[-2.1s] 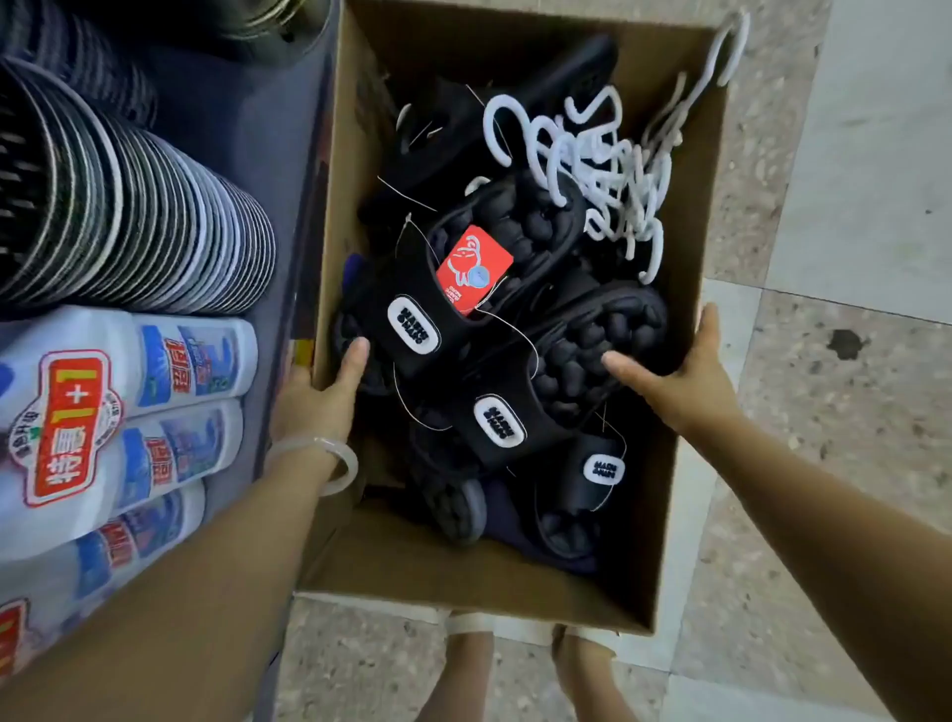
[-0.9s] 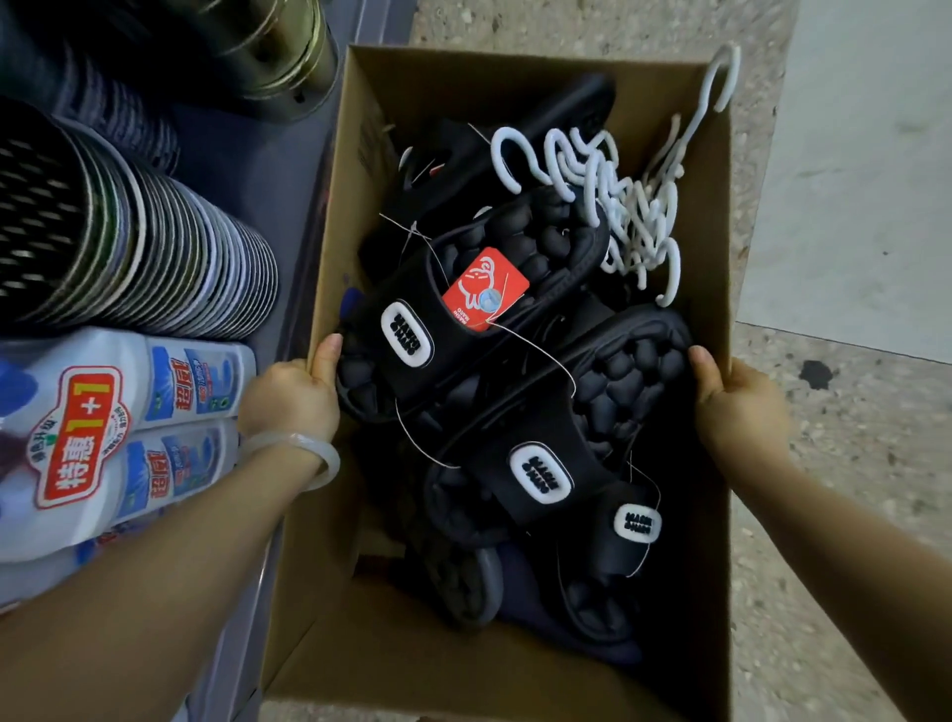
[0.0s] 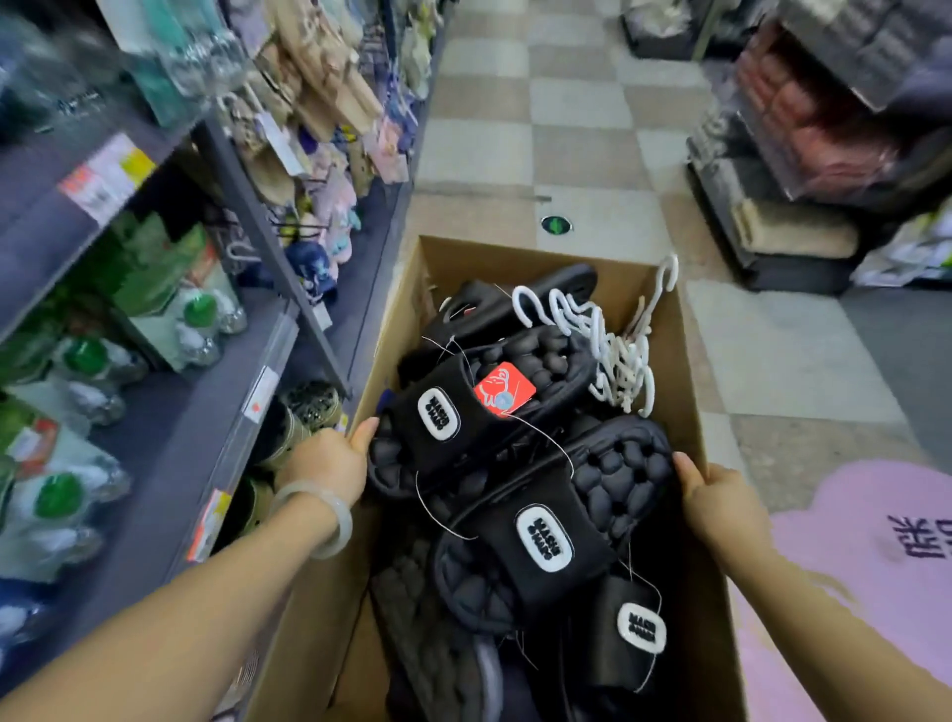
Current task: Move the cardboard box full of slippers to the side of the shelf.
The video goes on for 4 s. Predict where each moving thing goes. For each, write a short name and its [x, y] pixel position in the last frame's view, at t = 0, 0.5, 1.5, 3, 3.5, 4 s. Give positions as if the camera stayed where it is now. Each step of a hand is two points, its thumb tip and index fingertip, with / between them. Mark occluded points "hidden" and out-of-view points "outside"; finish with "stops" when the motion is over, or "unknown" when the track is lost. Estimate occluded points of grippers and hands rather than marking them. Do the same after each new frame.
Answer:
open cardboard box: [521, 521] [568, 247] outside outside outside outside
pair of black slippers with white logos: [513, 469] [563, 206] outside outside outside outside
left hand: [371, 410]/[346, 457] [453, 153]/[426, 198] outside outside outside outside
right hand: [675, 450]/[684, 496] [704, 189]/[711, 225] outside outside outside outside

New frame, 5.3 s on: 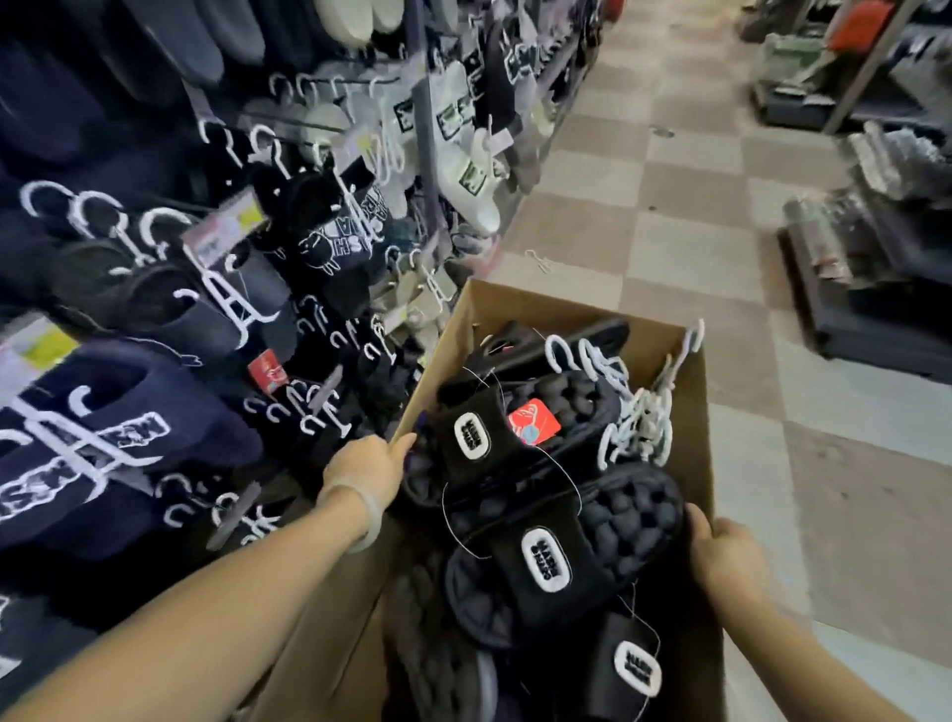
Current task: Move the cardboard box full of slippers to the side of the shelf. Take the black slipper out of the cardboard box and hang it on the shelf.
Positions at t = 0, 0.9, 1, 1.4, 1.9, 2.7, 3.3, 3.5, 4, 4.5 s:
open cardboard box: [543, 529] [499, 488] [500, 475] [502, 450] [494, 433] stops
pair of black slippers with white logos: [535, 503] [497, 466] [499, 455] [498, 432] [498, 435] [498, 435] [498, 435] [497, 436] [497, 437] [495, 427]
white plastic slipper hanger: hidden hidden hidden hidden hidden [538, 397] [532, 399] [525, 381] [518, 382] [516, 408]
left hand: [409, 426]/[388, 471] [439, 440]/[423, 455] [442, 431]/[427, 446] [449, 409]/[430, 414] [469, 426]/[456, 424] [502, 426]/[471, 432] [489, 415]/[459, 424] [475, 412]/[456, 424] [459, 409]/[459, 425] [467, 401]/[484, 415]
right hand: [687, 501]/[691, 549] [562, 469]/[565, 486] [562, 462]/[563, 478] [553, 433]/[567, 448] [533, 423]/[546, 423] [558, 390]/[548, 390] [537, 383]/[531, 389] [522, 363]/[516, 366] [502, 370]/[504, 377] [492, 397]/[502, 399]

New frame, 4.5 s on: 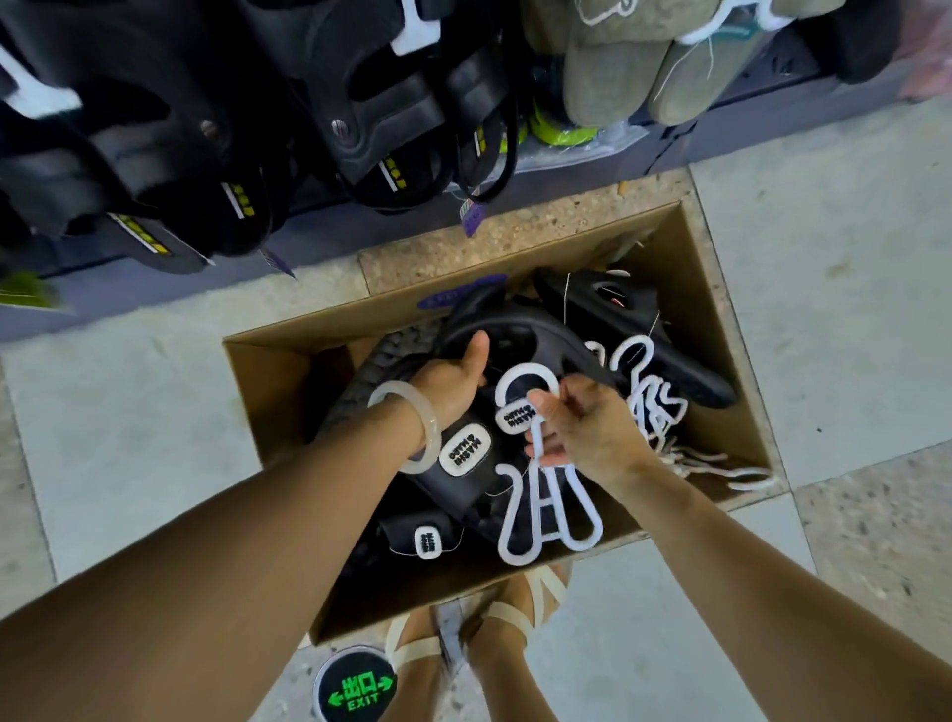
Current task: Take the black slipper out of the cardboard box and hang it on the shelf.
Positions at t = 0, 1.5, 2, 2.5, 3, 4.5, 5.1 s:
pair of black slippers with white logos: [498, 409] [486, 478] [465, 488] [486, 437] [483, 412] [505, 431] [510, 429]
white plastic slipper hanger: [538, 469] [504, 491] [476, 486] [467, 431] [474, 433] [489, 385] [494, 398]
left hand: [480, 332]/[490, 385] [472, 320]/[461, 397] [460, 351]/[444, 424] [452, 359]/[454, 376] [465, 338]/[431, 387] [465, 342]/[480, 380] [464, 326]/[453, 327]
right hand: [529, 388]/[545, 415] [559, 220]/[548, 247] [490, 353]/[494, 355] [507, 325]/[517, 343] [524, 280]/[528, 307] [459, 293]/[470, 294] [473, 296]/[480, 302]

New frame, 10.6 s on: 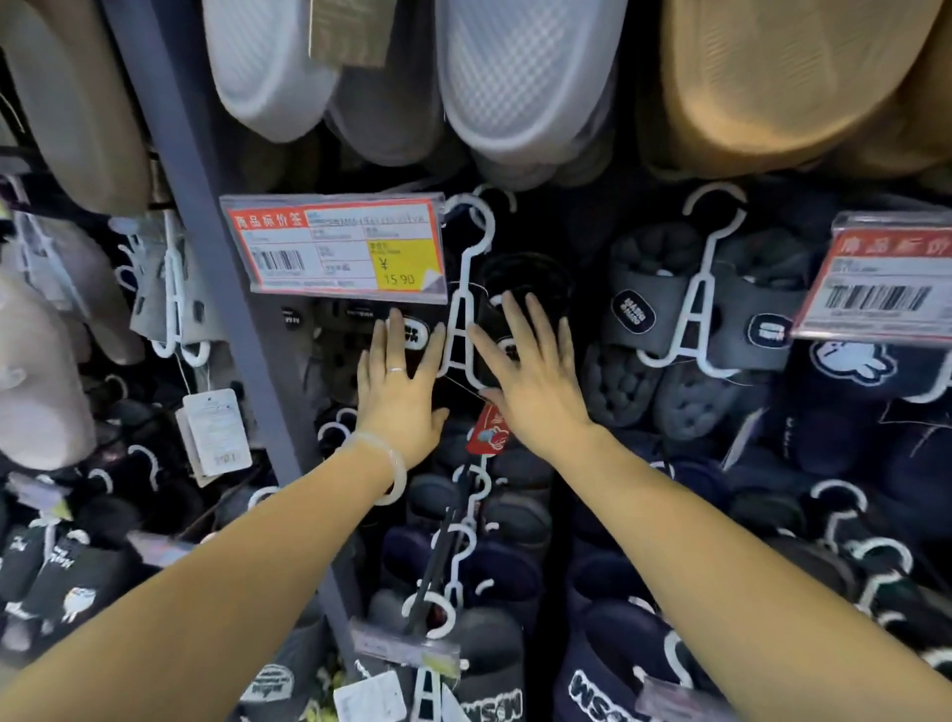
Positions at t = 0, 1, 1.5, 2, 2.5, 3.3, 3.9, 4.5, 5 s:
pair of black slippers with white logos: [454, 342] [452, 391] hidden hidden hidden hidden hidden hidden hidden
white plastic slipper hanger: [461, 298] [459, 337] hidden hidden hidden hidden hidden hidden hidden
left hand: [445, 401]/[434, 318] [617, 659]/[614, 519] unknown
right hand: [488, 399]/[481, 326] [652, 670]/[645, 554] outside unknown

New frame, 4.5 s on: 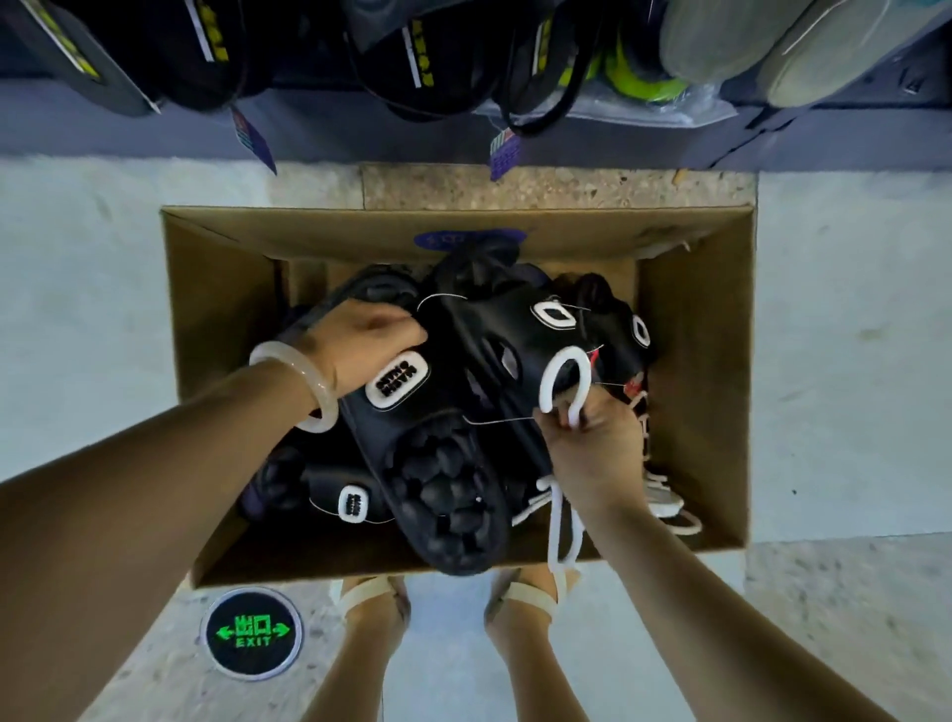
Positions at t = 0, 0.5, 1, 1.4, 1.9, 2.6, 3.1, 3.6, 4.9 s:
white plastic slipper hanger: [565, 462] [532, 459] [481, 440] [463, 438] [483, 404] [476, 408] [454, 359] [457, 339] hidden
left hand: [440, 334]/[420, 349] [416, 329]/[416, 305] [425, 356]/[440, 330] [456, 337]/[452, 324] [443, 300]/[438, 313] [439, 302]/[434, 313] [395, 241]/[393, 260] [444, 326]/[420, 341] unknown
right hand: [543, 406]/[553, 427] [491, 399]/[516, 425] [472, 419]/[472, 412] [472, 399]/[483, 395] [553, 300]/[590, 270] [519, 391]/[505, 281] [432, 313]/[453, 281] [428, 278]/[441, 271] unknown

